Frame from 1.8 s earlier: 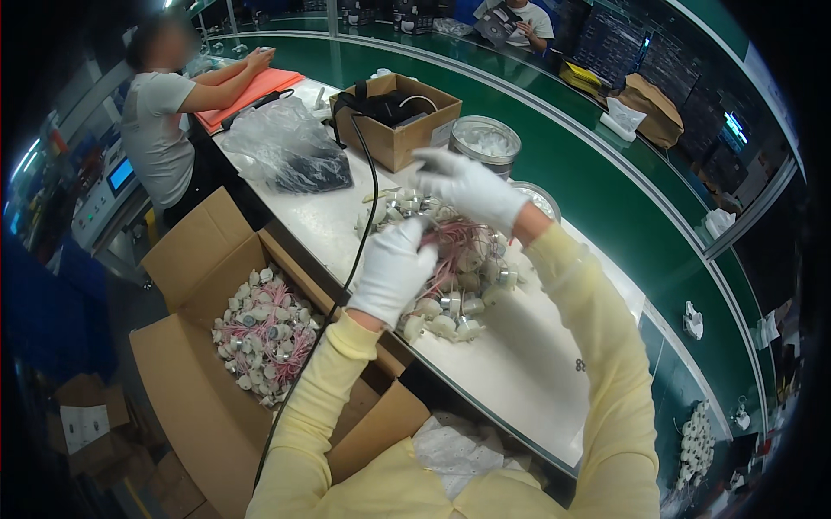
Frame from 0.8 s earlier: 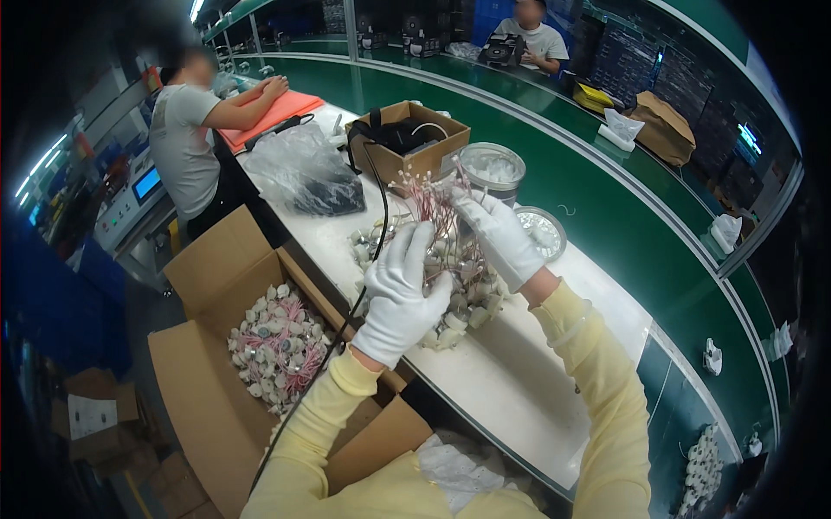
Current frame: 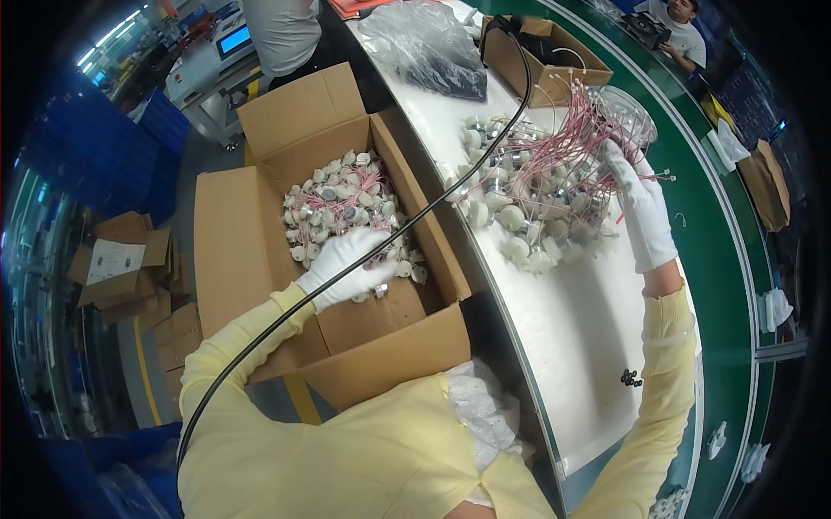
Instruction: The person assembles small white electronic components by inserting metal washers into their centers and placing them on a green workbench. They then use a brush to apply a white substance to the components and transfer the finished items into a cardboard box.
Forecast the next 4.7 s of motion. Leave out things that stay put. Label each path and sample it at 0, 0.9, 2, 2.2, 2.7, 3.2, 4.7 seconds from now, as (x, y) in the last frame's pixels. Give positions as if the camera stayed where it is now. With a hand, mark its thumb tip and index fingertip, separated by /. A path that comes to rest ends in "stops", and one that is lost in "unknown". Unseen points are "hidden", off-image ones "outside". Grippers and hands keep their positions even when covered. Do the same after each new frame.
bundle of white motors with pink wires: (543, 192) (547, 199) (550, 207) (551, 205) (551, 204) (549, 203) (544, 208)
small handful of white wired motors: (387, 275) (403, 271) (357, 181) (339, 175) (372, 210) (343, 185) (609, 119)
left hand: (383, 266)/(390, 236) (402, 291)/(405, 284) (362, 162)/(359, 133) (350, 157)/(363, 135) (381, 221)/(381, 212) (344, 174)/(346, 173) (615, 90)/(621, 94)
right hand: (611, 152)/(602, 133) (597, 207)/(593, 169) (601, 213)/(585, 192) (597, 218)/(583, 192) (601, 233)/(588, 205) (598, 239)/(587, 216) (587, 220)/(575, 219)

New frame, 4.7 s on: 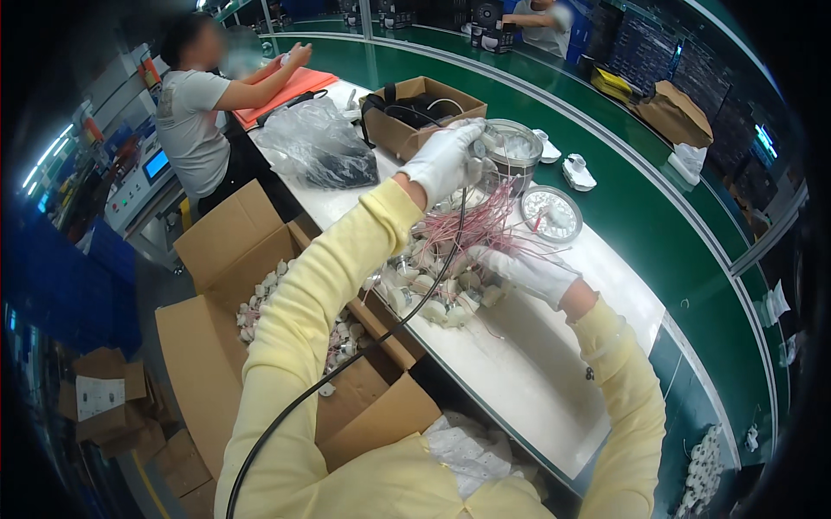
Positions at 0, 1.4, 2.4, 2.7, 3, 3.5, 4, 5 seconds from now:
bundle of white motors with pink wires: (444, 259) (451, 250) (457, 246) (456, 248) (466, 249) (469, 240) (479, 241) (479, 241)
clear plastic bag of dark washers: (316, 145) (316, 145) (316, 145) (316, 145) (316, 145) (316, 145) (322, 94) (638, 178)
left hand: (476, 126)/(484, 126) (444, 201)/(438, 169) (390, 290)/(397, 268) (445, 310)/(448, 270) (458, 302)/(459, 252) (311, 172)/(291, 159) (294, 50)/(306, 44) (667, 47)/(671, 44)
right hand: (482, 256)/(477, 257) (480, 257)/(480, 244) (520, 326)/(533, 315) (504, 310)/(514, 293) (528, 303)/(538, 288) (483, 335)/(496, 330) (587, 370)/(593, 363) (718, 163)/(698, 149)

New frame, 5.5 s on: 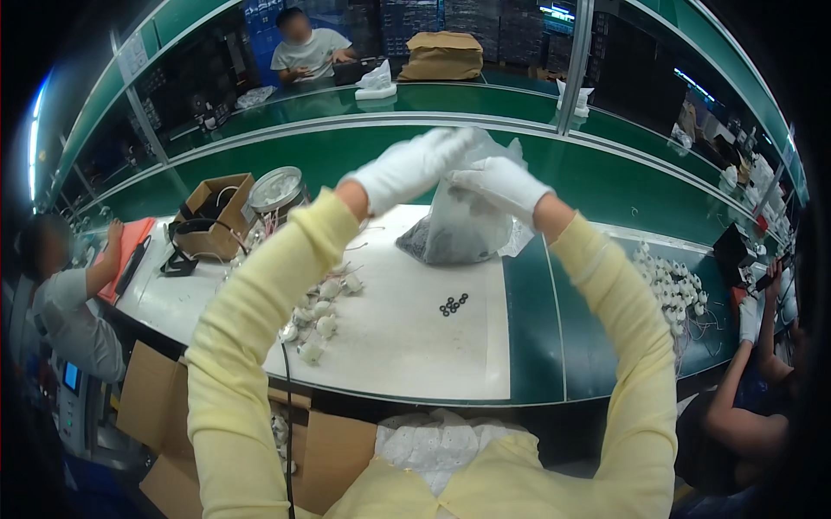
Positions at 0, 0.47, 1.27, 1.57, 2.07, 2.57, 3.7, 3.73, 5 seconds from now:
clear plastic bag of dark washers: (465, 208) (474, 198) (486, 216) (471, 232) (468, 248) (470, 246) (468, 202) (470, 201) (178, 152)
handful of dark washers: hidden hidden hidden hidden hidden hidden (487, 194) (491, 193) (473, 259)
left hand: (476, 143)/(458, 137) (437, 178)/(437, 177) (431, 248)/(437, 251) (423, 265)/(429, 262) (421, 292)/(425, 291) (418, 290)/(423, 290) (439, 143)/(432, 145) (442, 143)/(434, 145) (105, 111)/(118, 115)
right hand: (456, 176)/(449, 182) (475, 181)/(455, 174) (455, 239)/(458, 235) (450, 269)/(454, 262) (459, 284)/(464, 278) (446, 283)/(451, 277) (476, 155)/(471, 162) (482, 158)/(477, 166) (476, 260)/(475, 254)

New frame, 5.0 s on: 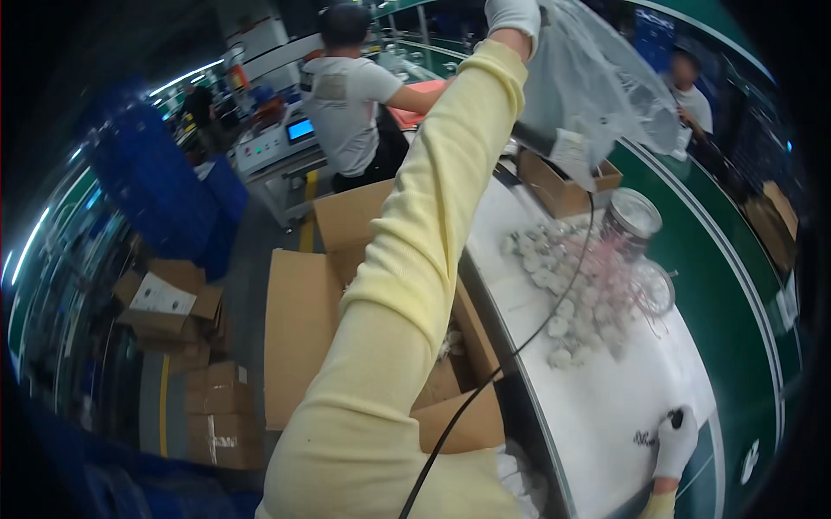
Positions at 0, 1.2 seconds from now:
clear plastic bag of dark washers: (591, 91) (500, 135)
left hand: outside/(547, 2) (457, 103)/(459, 106)

